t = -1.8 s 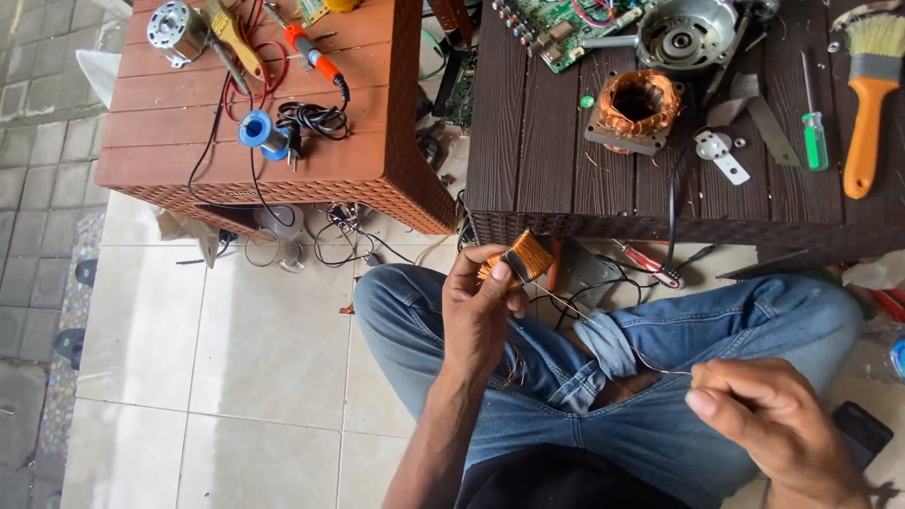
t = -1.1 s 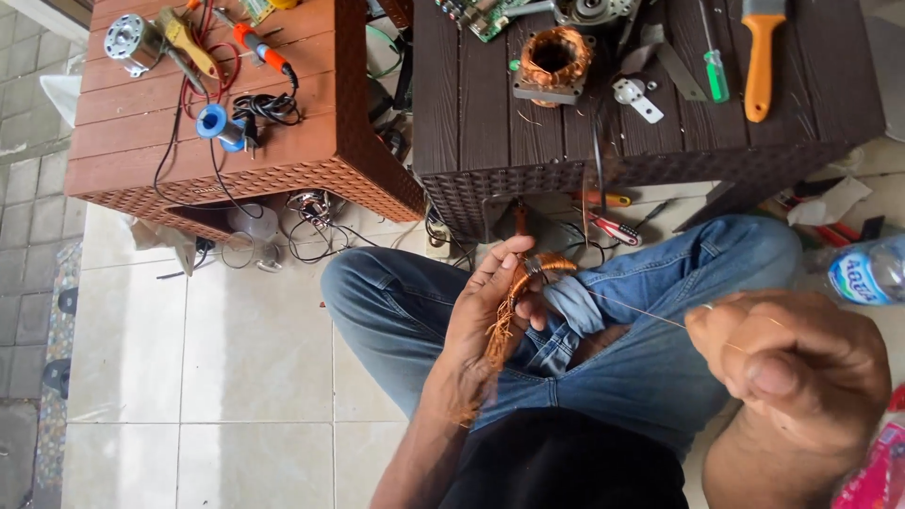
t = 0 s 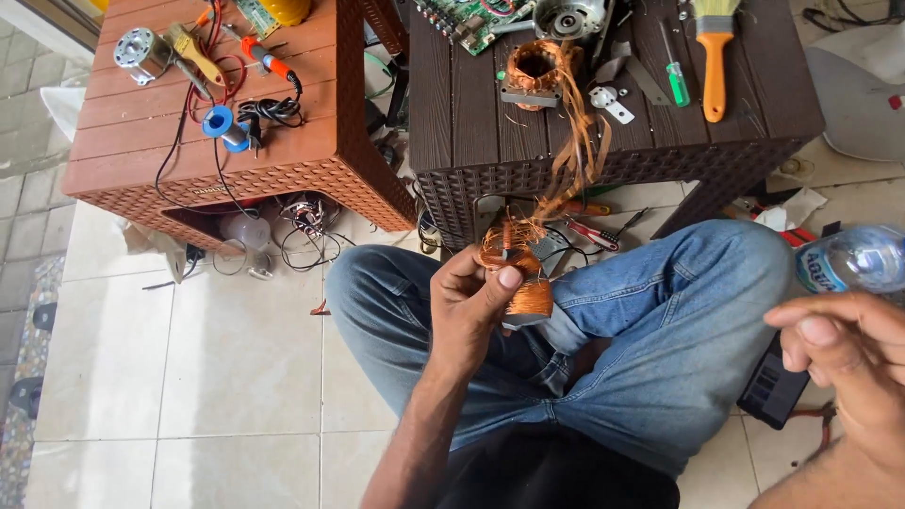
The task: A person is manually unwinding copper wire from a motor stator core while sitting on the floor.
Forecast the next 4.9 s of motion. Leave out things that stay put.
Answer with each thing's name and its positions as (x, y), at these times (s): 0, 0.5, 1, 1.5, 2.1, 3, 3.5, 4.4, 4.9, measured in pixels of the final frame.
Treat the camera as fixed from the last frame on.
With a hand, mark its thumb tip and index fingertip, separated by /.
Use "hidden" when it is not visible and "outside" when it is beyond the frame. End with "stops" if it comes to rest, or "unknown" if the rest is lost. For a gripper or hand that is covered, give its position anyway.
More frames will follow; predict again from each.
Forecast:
curved core segment with tangled copper winding: (520, 287) (493, 228) (500, 222) (502, 223) (497, 212) (513, 210) (508, 219) (505, 211) (511, 226)
left hand: (511, 274)/(509, 275) (487, 220)/(479, 226) (494, 212)/(483, 221) (500, 215)/(488, 223) (496, 212)/(489, 215) (518, 222)/(506, 220) (504, 236)/(495, 236) (503, 206)/(495, 212) (511, 243)/(503, 244)
right hand: (813, 323)/(779, 315) (784, 364)/(800, 318) (544, 231)/(543, 211) (534, 218)/(534, 208) (520, 227)/(515, 212) (530, 211)/(536, 209) (532, 221)/(550, 213) (537, 207)/(532, 209) (530, 243)/(531, 235)

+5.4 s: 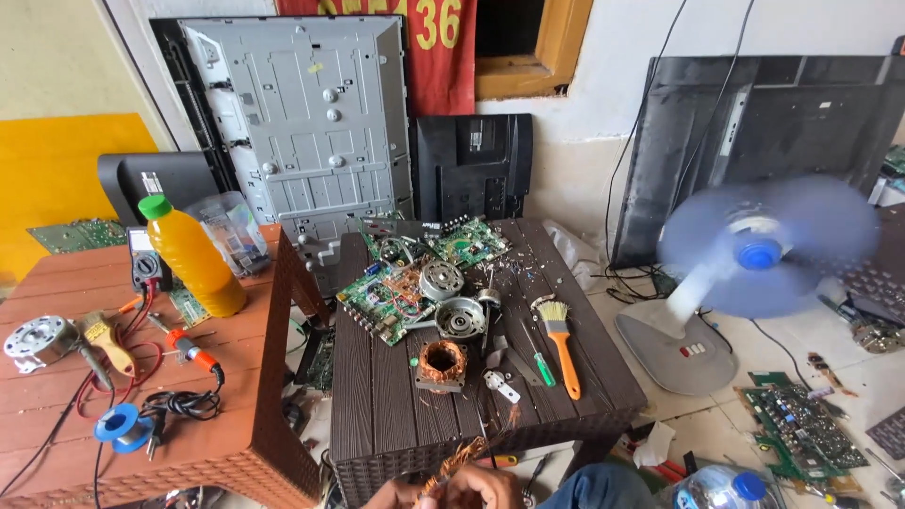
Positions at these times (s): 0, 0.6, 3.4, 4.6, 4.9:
curved core segment with tangled copper winding: (436, 484) (434, 485) outside outside outside
left hand: (422, 497)/(424, 497) (427, 479)/(423, 483) (391, 505)/(400, 496) outside outside
right hand: (458, 500)/(460, 504) (458, 490)/(456, 477) outside outside outside

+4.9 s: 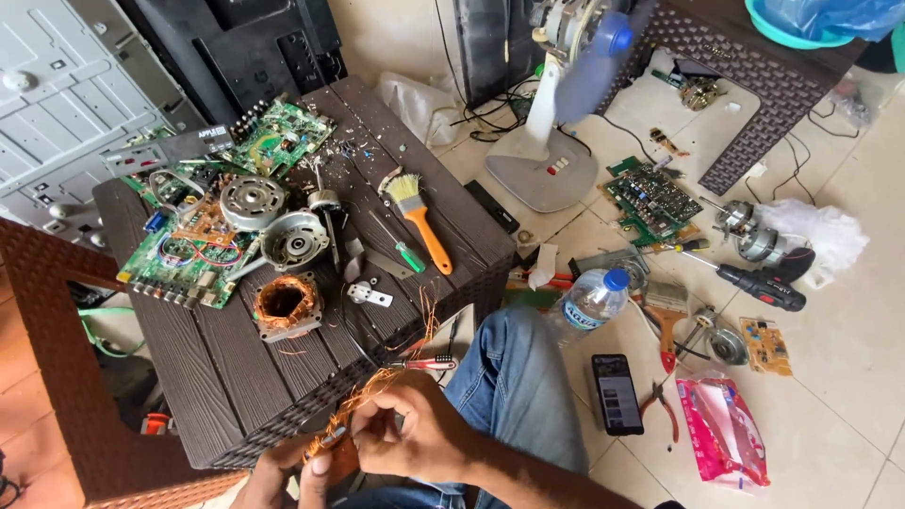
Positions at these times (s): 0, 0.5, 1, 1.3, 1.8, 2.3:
curved core segment with tangled copper winding: (332, 448) (340, 430) (338, 427) (344, 429) (353, 436) (353, 432)
left hand: (324, 455)/(317, 445) (330, 435)/(323, 426) (333, 434)/(322, 428) (338, 440)/(334, 424) (342, 448)/(340, 426) (324, 440)/(337, 425)
right hand: (362, 453)/(363, 442) (371, 445)/(360, 406) (363, 434)/(356, 414) (361, 433)/(365, 413) (367, 446)/(365, 415) (382, 429)/(388, 417)

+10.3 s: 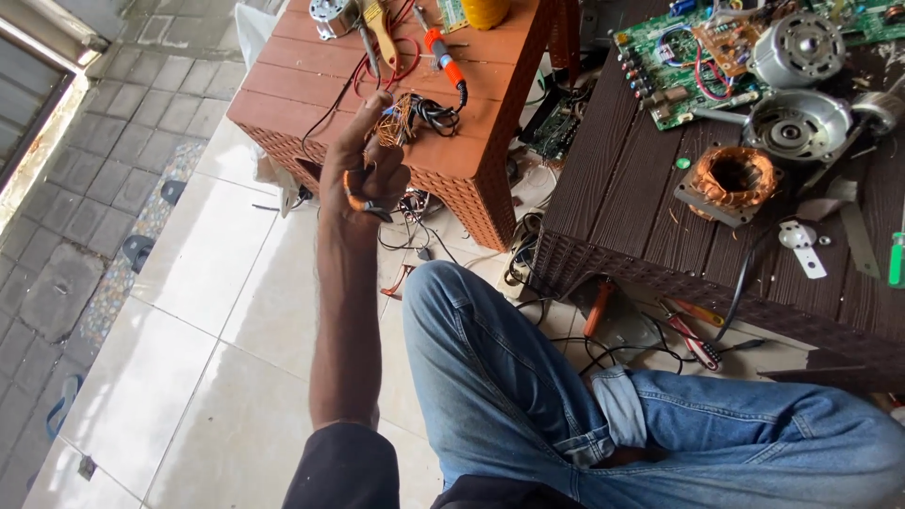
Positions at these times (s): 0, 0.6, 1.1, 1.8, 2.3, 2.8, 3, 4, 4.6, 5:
curved core segment with tangled copper winding: (362, 201) (529, 283) (578, 342) (572, 359) (374, 346) hidden hidden hidden hidden hidden
square motor stator with copper windings: (728, 184) (728, 184) (728, 184) (728, 184) (728, 184) (728, 184) (728, 184) (736, 227) (730, 239) (730, 239)
single strand of copper wire: hidden hidden hidden hidden hidden (741, 390) (777, 414) hidden (731, 335) (684, 343)
left hand: (368, 105)/(382, 94) (580, 176)/(595, 174) (637, 242)/(650, 247) (629, 294)/(641, 301) (357, 275)/(358, 272) (393, 327)/(384, 327) (396, 327)/(388, 319) (740, 257)/(729, 239) (710, 330)/(718, 290) (682, 355)/(682, 336)
right hand: outside/(833, 485) outside/(794, 480) (596, 392)/(578, 387) (678, 387)/(663, 383) (753, 430)/(725, 410) (762, 419)/(756, 399) (816, 440)/(806, 420) (772, 424)/(766, 412) (740, 352)/(727, 344) (685, 366)/(678, 356)

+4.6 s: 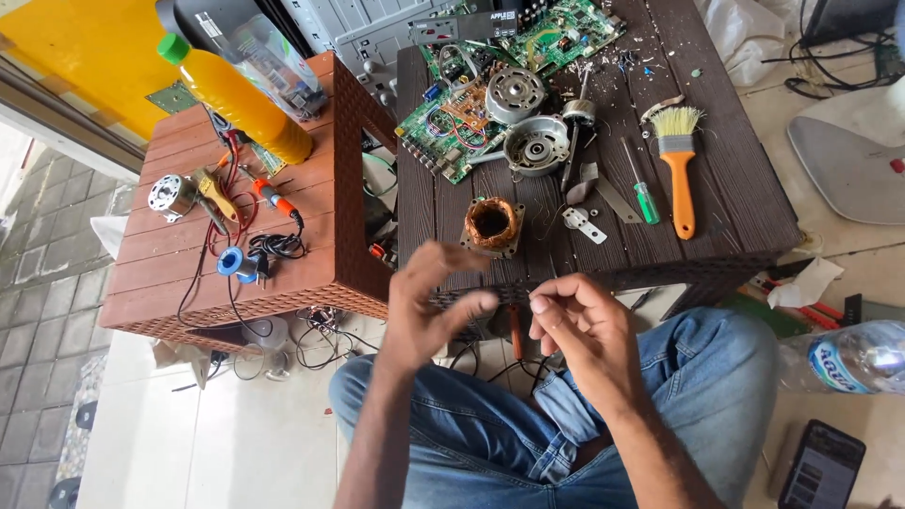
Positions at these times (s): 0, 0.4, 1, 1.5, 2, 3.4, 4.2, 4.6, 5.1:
single strand of copper wire: (529, 296) (502, 320) (552, 355) (505, 263) (497, 259) (498, 243) hidden hidden (470, 272)
left hand: (502, 303)/(495, 269) (501, 331)/(497, 315) (459, 287)/(455, 288) (482, 227)/(482, 217) (476, 217)/(484, 215) (483, 219)/(488, 222) (491, 230)/(498, 221) (483, 242)/(491, 226) (467, 254)/(477, 237)
right hand: (538, 305)/(532, 303) (511, 337)/(507, 331) (565, 382)/(563, 388) (512, 286)/(515, 291) (500, 277)/(504, 279) (499, 252)/(509, 260) (502, 285)/(496, 290) (477, 284)/(472, 284) (480, 254)/(485, 250)

